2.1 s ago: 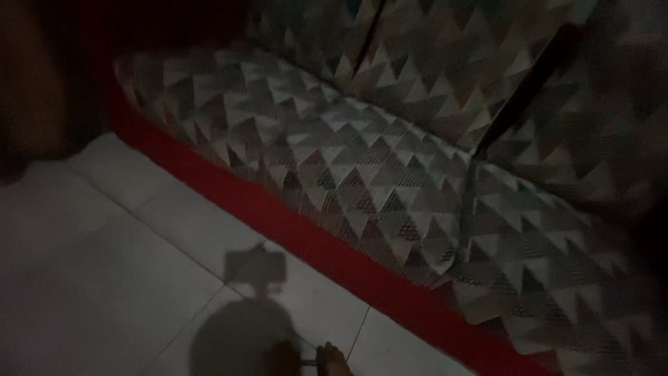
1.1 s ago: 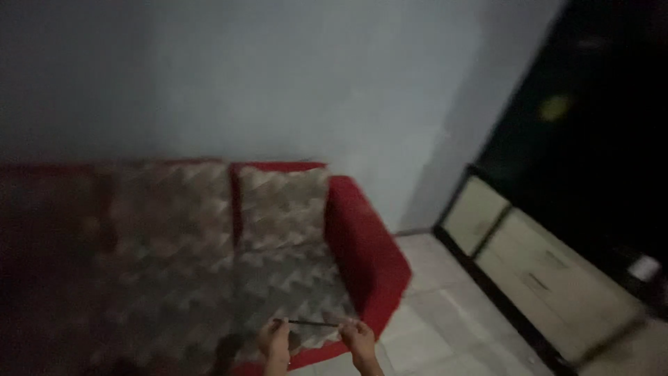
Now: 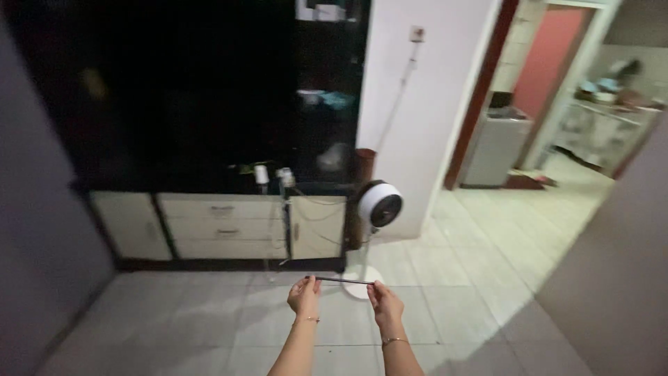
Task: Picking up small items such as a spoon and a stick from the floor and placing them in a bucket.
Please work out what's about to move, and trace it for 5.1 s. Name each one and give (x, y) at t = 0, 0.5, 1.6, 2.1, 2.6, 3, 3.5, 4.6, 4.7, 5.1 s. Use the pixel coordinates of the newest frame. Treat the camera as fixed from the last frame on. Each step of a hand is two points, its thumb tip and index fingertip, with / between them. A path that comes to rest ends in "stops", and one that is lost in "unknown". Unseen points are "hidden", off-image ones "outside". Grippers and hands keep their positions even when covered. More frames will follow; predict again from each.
thin black stick: (343, 280) (412, 251) (499, 234) (509, 217) (517, 196) (527, 187) (544, 180) (566, 168) (571, 164) (590, 153)
left hand: (312, 277)/(308, 279) (387, 240)/(383, 241) (476, 223)/(473, 225) (488, 206)/(485, 207) (496, 186)/(493, 187) (508, 179)/(505, 180) (525, 171)/(522, 173) (550, 161)/(547, 162) (555, 158)/(553, 159) (575, 147)/(569, 147)
right hand: (378, 283)/(375, 283) (447, 261)/(445, 262) (529, 244)/(525, 245) (536, 223)/(533, 224) (540, 201)/(537, 203) (550, 193)/(547, 194) (564, 186)/(562, 187) (585, 172)/(583, 173) (590, 169)/(588, 170) (610, 158)/(607, 159)

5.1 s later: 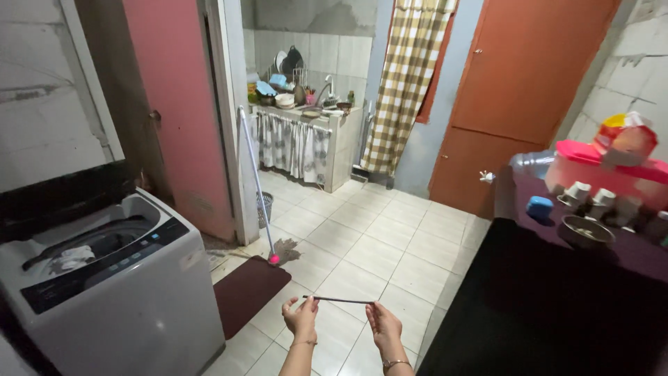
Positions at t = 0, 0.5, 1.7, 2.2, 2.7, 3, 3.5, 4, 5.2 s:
thin black stick: (341, 301) (339, 259) (345, 187) (335, 176) (321, 162) (308, 155) (289, 146) (262, 142) hidden
left hand: (310, 298)/(299, 298) (310, 254)/(307, 255) (324, 184)/(323, 185) (316, 177)/(315, 178) (305, 161)/(302, 163) (298, 159)/(296, 160) (280, 150)/(279, 153) (252, 145)/(255, 147) (246, 186)/(243, 192)
right hand: (377, 301)/(374, 303) (368, 258)/(366, 260) (365, 189)/(364, 190) (353, 177)/(352, 178) (337, 160)/(335, 161) (325, 151)/(324, 152) (297, 137)/(296, 138) (266, 133)/(265, 135) (242, 175)/(240, 175)

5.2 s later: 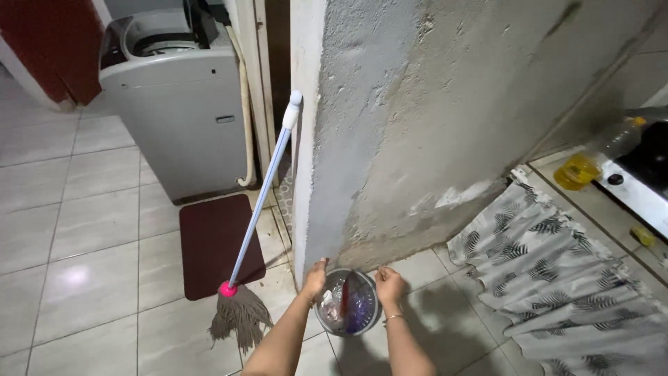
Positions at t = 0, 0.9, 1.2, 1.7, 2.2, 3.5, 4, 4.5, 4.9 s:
left hand: (322, 258)/(329, 259) (128, 253)/(142, 245) outside unknown
right hand: (376, 270)/(379, 268) (238, 222)/(245, 231) (139, 212)/(146, 215) (8, 214)/(42, 218) (4, 179)/(30, 188) outside outside outside outside

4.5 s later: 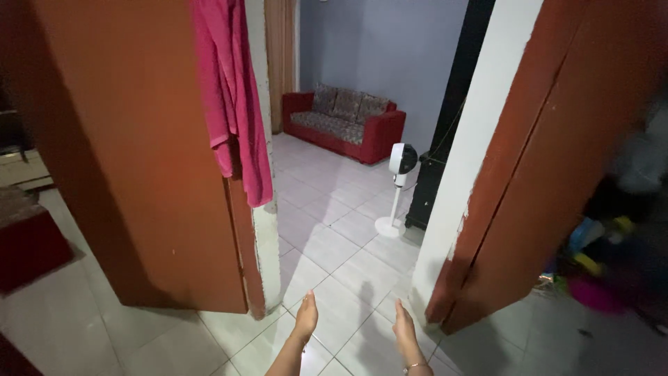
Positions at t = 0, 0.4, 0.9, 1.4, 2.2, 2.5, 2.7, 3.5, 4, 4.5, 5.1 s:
left hand: (310, 290)/(309, 292) (315, 258)/(314, 262) (317, 233)/(316, 240) (312, 199)/(309, 207) (292, 174)/(290, 181) (279, 166)/(275, 172) (269, 164)/(266, 171) (246, 147)/(241, 150) (232, 141)/(229, 143) (227, 137)/(224, 137) (233, 161)/(231, 159)
right hand: (400, 300)/(399, 304) (399, 261)/(397, 267) (388, 232)/(386, 240) (380, 199)/(377, 211) (340, 164)/(341, 171) (325, 157)/(324, 163) (316, 158)/(315, 164) (283, 138)/(284, 143) (268, 131)/(270, 135) (255, 131)/(258, 133) (255, 149)/(258, 148)

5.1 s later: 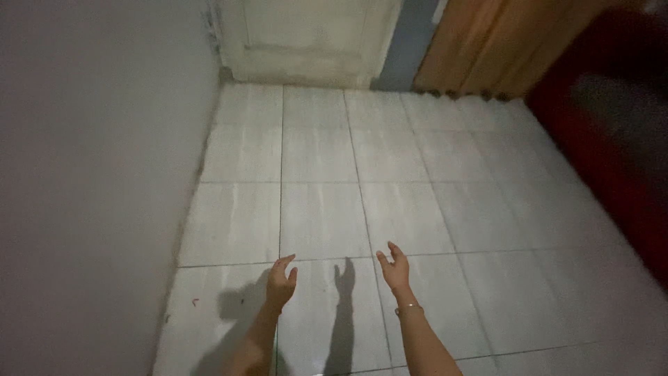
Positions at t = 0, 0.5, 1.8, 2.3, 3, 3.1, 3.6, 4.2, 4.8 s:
pale wooden skewer: hidden (364, 268) (529, 292) (596, 343) (598, 294) (635, 327) outside hidden hidden
left hand: (296, 269)/(294, 256) (353, 250)/(358, 245) (517, 301)/(516, 296) (571, 357)/(575, 359) (560, 298)/(565, 306) (592, 324)/(599, 335) outside unknown
right hand: (378, 253)/(390, 242) (405, 259)/(412, 245) (520, 350)/(515, 355) (565, 366)/(553, 363) (570, 310)/(560, 313) (608, 341)/(596, 343) outside unknown

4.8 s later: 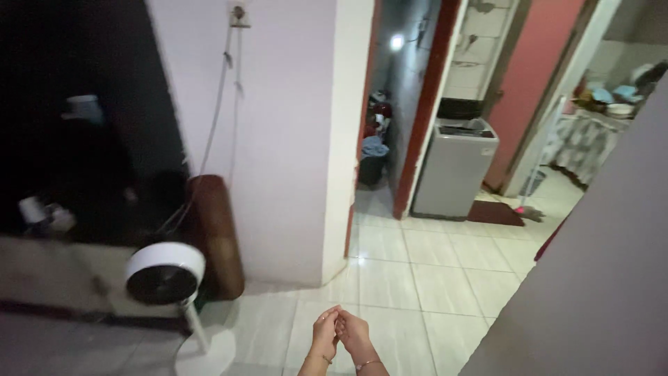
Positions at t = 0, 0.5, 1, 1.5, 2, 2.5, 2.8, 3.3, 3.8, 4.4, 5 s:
pale wooden skewer: (340, 296) (383, 260) (415, 232) (452, 204) hidden hidden hidden hidden hidden (571, 176) (603, 166)
left hand: (336, 307)/(341, 303) (369, 253)/(373, 251) (406, 236)/(411, 238) (442, 208)/(447, 209) (460, 192)/(464, 192) (475, 193)/(477, 195) (493, 187)/(495, 189) (522, 188)/(523, 190) (547, 180)/(547, 182) (563, 181)/(564, 182) (596, 171)/(597, 171)
right hand: (340, 307)/(341, 312) (374, 253)/(373, 259) (411, 240)/(409, 245) (446, 211)/(444, 214) (465, 195)/(462, 198) (477, 196)/(474, 197) (495, 191)/(492, 193) (523, 189)/(520, 190) (547, 181)/(544, 182) (563, 181)/(561, 181) (597, 171)/(594, 172)

